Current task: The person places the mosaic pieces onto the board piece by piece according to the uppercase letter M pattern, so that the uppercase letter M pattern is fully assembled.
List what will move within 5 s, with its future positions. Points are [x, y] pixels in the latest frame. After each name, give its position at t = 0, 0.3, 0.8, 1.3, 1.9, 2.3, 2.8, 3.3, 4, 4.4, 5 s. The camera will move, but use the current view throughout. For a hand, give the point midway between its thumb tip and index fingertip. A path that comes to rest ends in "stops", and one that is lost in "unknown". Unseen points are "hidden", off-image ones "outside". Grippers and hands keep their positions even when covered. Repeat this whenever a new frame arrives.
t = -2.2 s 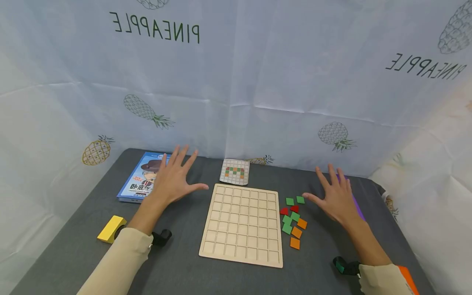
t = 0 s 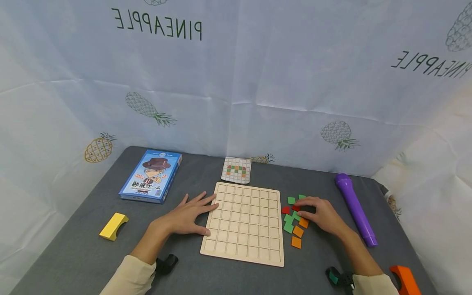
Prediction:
red quarter-circle mosaic piece: [296, 208] [296, 209] [296, 209] [296, 209] [294, 203] [284, 201] [269, 202] [251, 204] [235, 204] [230, 206] [228, 207]
right hand: [297, 212] [298, 213] [298, 213] [298, 214] [295, 207] [285, 202] [268, 206] [250, 209] [234, 206] [228, 209] [226, 210]

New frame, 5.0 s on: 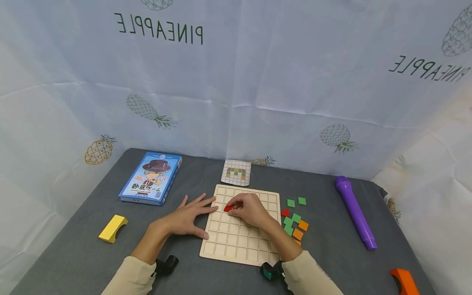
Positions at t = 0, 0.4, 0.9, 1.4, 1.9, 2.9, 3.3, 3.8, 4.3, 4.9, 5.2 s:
right hand: [226, 212] [227, 213] [225, 212] [226, 212] [225, 212] [226, 212] [231, 208] [262, 202] [287, 199] [290, 206] [291, 207]

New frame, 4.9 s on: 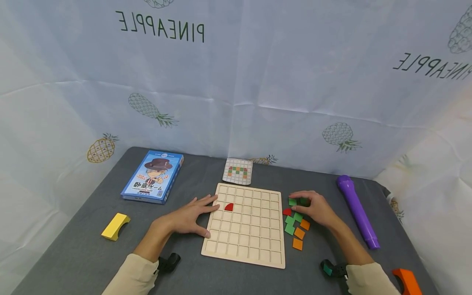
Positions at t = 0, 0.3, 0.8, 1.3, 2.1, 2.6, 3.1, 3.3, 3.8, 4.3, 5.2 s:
green square mosaic piece: [293, 202] [293, 202] [293, 203] [293, 204] [288, 201] [272, 203] [252, 206] [246, 206] [239, 207] stops
right hand: [291, 205] [292, 206] [293, 207] [292, 207] [286, 204] [271, 207] [251, 210] [244, 210] [237, 211] stops

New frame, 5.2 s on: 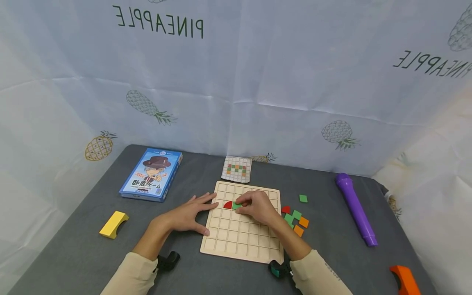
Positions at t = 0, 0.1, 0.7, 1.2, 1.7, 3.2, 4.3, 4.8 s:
right hand: [235, 210] [235, 210] [235, 211] [239, 207] [266, 206] [305, 218] [305, 226] [305, 225]

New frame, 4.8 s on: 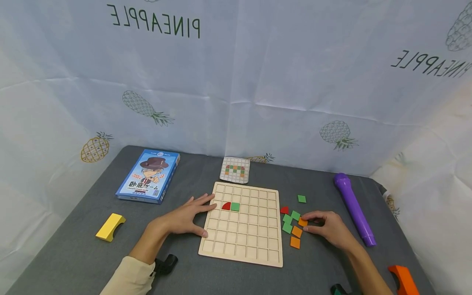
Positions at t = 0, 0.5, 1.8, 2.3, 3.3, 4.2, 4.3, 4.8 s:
orange square mosaic piece: [302, 223] [304, 217] [287, 209] [271, 208] [249, 208] [245, 208] stops
right hand: [304, 226] [305, 220] [288, 213] [270, 212] [248, 211] [243, 212] stops

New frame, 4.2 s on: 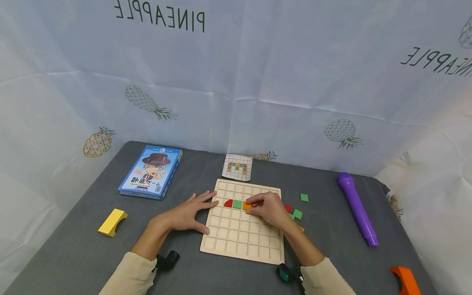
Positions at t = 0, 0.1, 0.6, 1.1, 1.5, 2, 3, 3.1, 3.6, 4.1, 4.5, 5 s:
right hand: [246, 210] [246, 210] [245, 211] [246, 211] [246, 211] [261, 210] [301, 213] [301, 214] [299, 216] stops

